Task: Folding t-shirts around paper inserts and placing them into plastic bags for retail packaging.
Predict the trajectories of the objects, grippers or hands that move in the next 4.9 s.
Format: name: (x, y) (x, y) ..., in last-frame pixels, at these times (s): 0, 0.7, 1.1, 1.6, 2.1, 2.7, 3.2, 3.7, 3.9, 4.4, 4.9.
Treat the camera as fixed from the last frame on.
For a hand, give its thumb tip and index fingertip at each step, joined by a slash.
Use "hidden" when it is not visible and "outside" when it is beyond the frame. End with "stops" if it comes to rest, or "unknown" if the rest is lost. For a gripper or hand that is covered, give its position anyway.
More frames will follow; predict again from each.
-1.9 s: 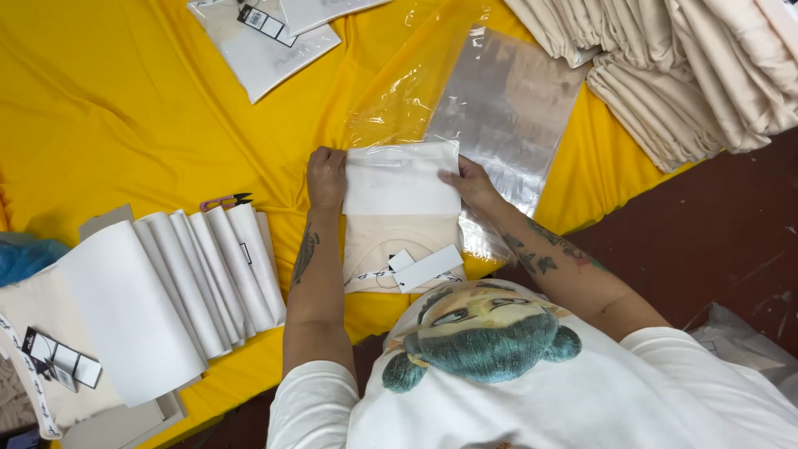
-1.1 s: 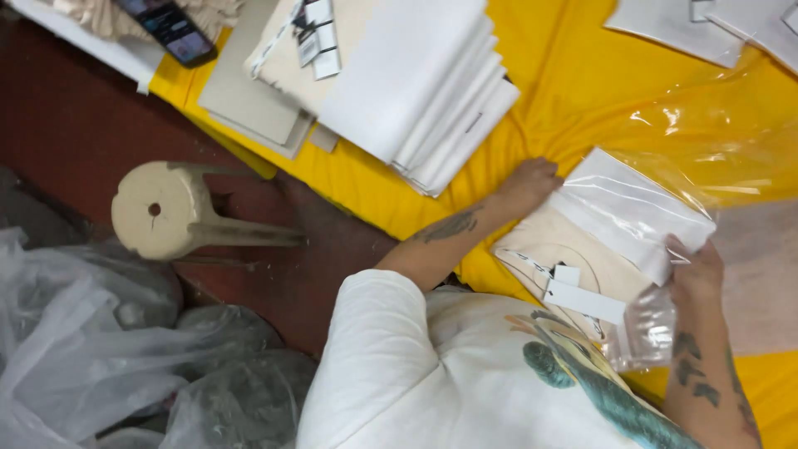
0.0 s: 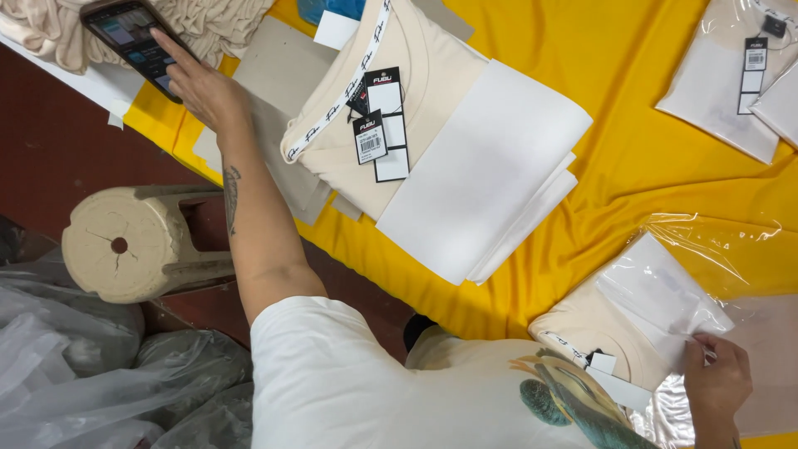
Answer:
folded cream t-shirt with white paper insert: (630, 314) (630, 314) (630, 314) (630, 314) (636, 316) (658, 307) (664, 315) (662, 311) stops
clear plastic bag: (692, 268) (688, 259) (713, 267) (721, 295) (669, 317) (705, 317) (718, 330) (720, 328) (722, 330) (707, 321) (718, 326)
left hand: (195, 65)/(150, 35) (175, 118)/(129, 104) (608, 291)/(654, 276) (607, 298)/(603, 299) (586, 323)/(580, 297) (627, 340)/(619, 334) (627, 366)/(640, 335) (640, 315)/(639, 306) (649, 306)/(642, 295) (600, 366)/(630, 351) (640, 314)/(644, 300)
right hand: (696, 339)/(700, 333) (697, 335)/(701, 329) (697, 343)/(701, 341) (682, 382)/(680, 383) (667, 383)/(664, 380) (694, 366)/(699, 370) (695, 365)/(708, 362) (700, 358)/(702, 359) (695, 361)/(692, 362) (689, 353)/(687, 357) (711, 356)/(702, 362)

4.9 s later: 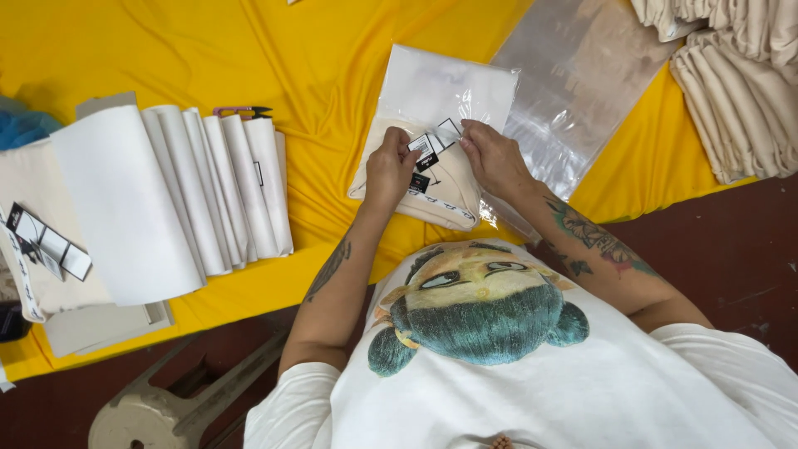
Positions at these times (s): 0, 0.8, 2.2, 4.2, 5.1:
folded cream t-shirt with white paper insert: (436, 131) (434, 140) (439, 119) (413, 72) (442, 91)
clear plastic bag: (443, 112) (442, 123) (450, 94) (413, 71) (442, 91)
left hand: (418, 153)/(407, 143) (423, 152)/(409, 138) (404, 156)/(413, 151) (386, 98)/(410, 94) (390, 93)/(353, 112)
right hand: (461, 138)/(468, 146) (438, 146)/(438, 140) (434, 170)/(443, 151) (402, 188)/(397, 166) (437, 146)/(438, 124)

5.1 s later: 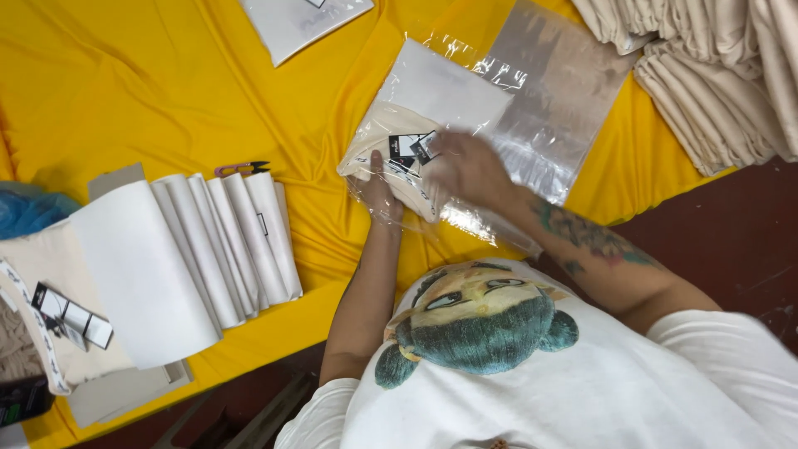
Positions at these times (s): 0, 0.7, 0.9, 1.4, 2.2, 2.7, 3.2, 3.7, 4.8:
folded cream t-shirt with white paper insert: (426, 127) (423, 132) (421, 130) (417, 132) (423, 111) (426, 108) (421, 116) stops
left hand: (379, 137)/(347, 156) (309, 195)/(310, 193) (341, 208)/(363, 208) (386, 240)/(390, 241) (438, 224)/(438, 212) (392, 219)/(393, 209) (406, 214)/(404, 215) (400, 220)/(401, 214) (417, 224)/(414, 217)
right hand: (428, 179)/(427, 159) (419, 177)/(425, 135) (423, 174)/(422, 136) (422, 199)/(410, 162) (361, 119)/(346, 94) (437, 179)/(423, 146) (422, 190)/(403, 158) stops

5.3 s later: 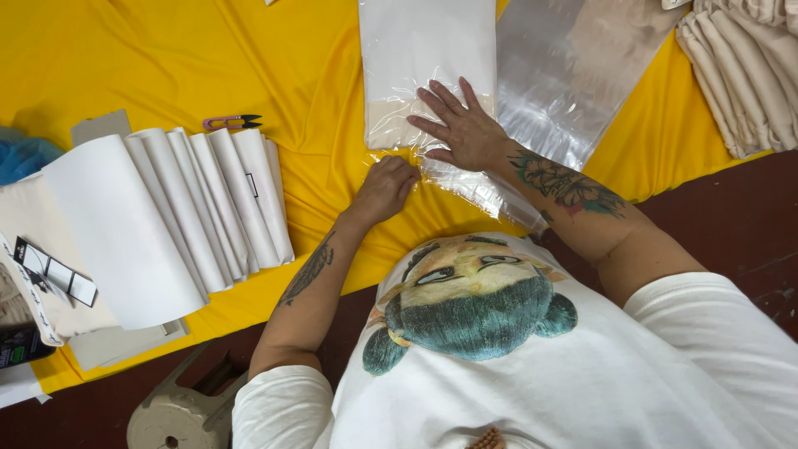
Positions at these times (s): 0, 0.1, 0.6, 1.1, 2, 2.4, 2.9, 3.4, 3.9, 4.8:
folded cream t-shirt with white paper insert: (430, 67) (430, 67) (430, 67) (430, 67) (442, 58) (440, 72) (442, 47) (480, 48) (503, 56) (503, 56)
clear plastic bag: (430, 77) (430, 77) (429, 77) (429, 77) (444, 67) (442, 69) (443, 42) (483, 50) (505, 63) (511, 68)
left hand: (415, 179)/(417, 177) (420, 184)/(417, 179) (414, 205)/(413, 211) (332, 341)/(344, 331) (442, 102)/(438, 91) (446, 24)/outside (473, 135)/(499, 112) (476, 138)/(507, 108) (449, 150)/(471, 130) (439, 159)/(447, 151)
right hand: (425, 156)/(407, 117) (425, 155)/(407, 116) (424, 153)/(405, 113) (481, 153)/(462, 122) (501, 150)/(491, 142) (503, 144)/(493, 133) (502, 145)/(500, 145) (524, 154)/(516, 157) (544, 179)/(542, 172) (565, 149)/(553, 147)

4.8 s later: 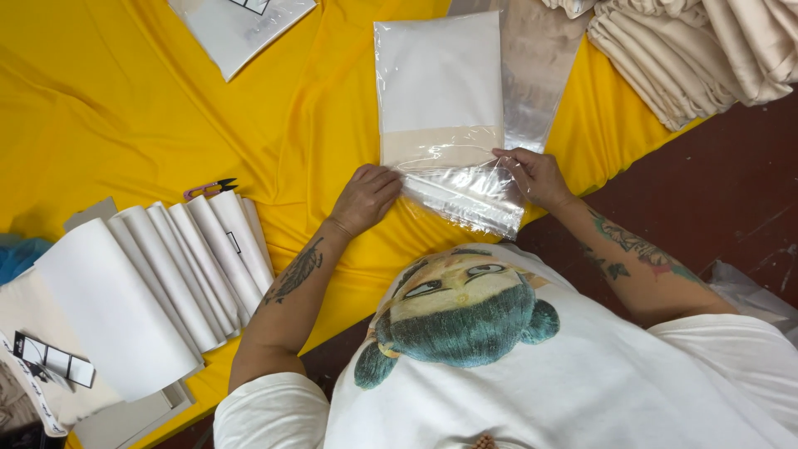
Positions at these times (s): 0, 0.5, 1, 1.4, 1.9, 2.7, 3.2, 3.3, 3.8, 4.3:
folded cream t-shirt with white paper insert: (440, 92) (440, 92) (443, 79) (445, 95) (439, 108) (435, 111) stops
clear plastic bag: (440, 100) (437, 97) (441, 83) (444, 98) (440, 107) (439, 105) (438, 111) stops
left hand: (397, 190)/(403, 181) (402, 210)/(400, 172) (384, 159)/(392, 142) (400, 183)/(413, 172) (399, 196)/(403, 185) (452, 186)/(464, 172) (404, 200)/(410, 189) (399, 194)/(406, 187) (411, 208)/(413, 195) (375, 177)/(385, 175)
right hand: (507, 159)/(496, 160) (510, 141)/(498, 149) (535, 97)/(523, 105) (522, 142)/(512, 149) (505, 181)/(505, 174) (499, 185)/(507, 187) (507, 154)/(505, 163) (505, 150)/(505, 162) (501, 142)/(499, 154) (504, 139)/(501, 156)

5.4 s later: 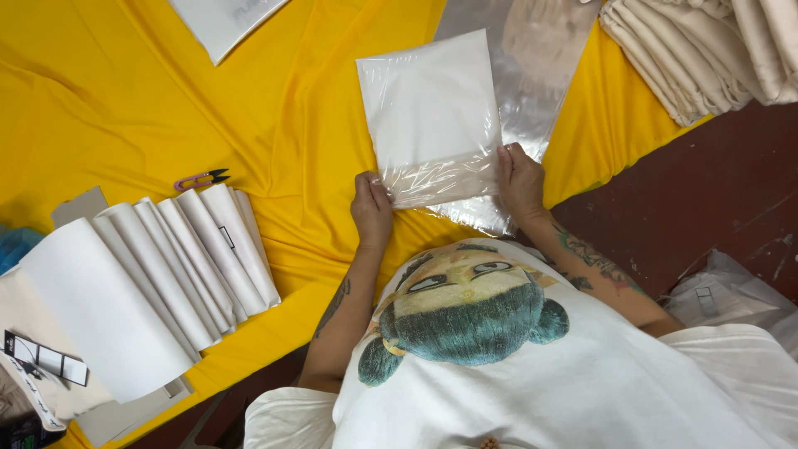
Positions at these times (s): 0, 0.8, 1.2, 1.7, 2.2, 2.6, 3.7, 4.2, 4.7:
folded cream t-shirt with white paper insert: (431, 121) (435, 113) (433, 107) (435, 106) (418, 101) (378, 140) (379, 142) stops
clear plastic bag: (431, 121) (435, 113) (433, 107) (435, 106) (418, 101) (378, 140) (379, 142) stops
left hand: (374, 180)/(377, 179) (381, 155)/(384, 153) (380, 147)/(379, 151) (376, 156)/(388, 134) (337, 124)/(342, 113) (312, 150)/(296, 134) (330, 166)/(333, 153) stops
right hand: (505, 147)/(503, 165) (504, 135)/(500, 148) (497, 127)/(508, 141) (498, 110)/(505, 128) (504, 47)/(484, 64) (438, 126)/(436, 116) (424, 141)/(427, 129) (421, 144)/(422, 135) (394, 141)/(400, 125)

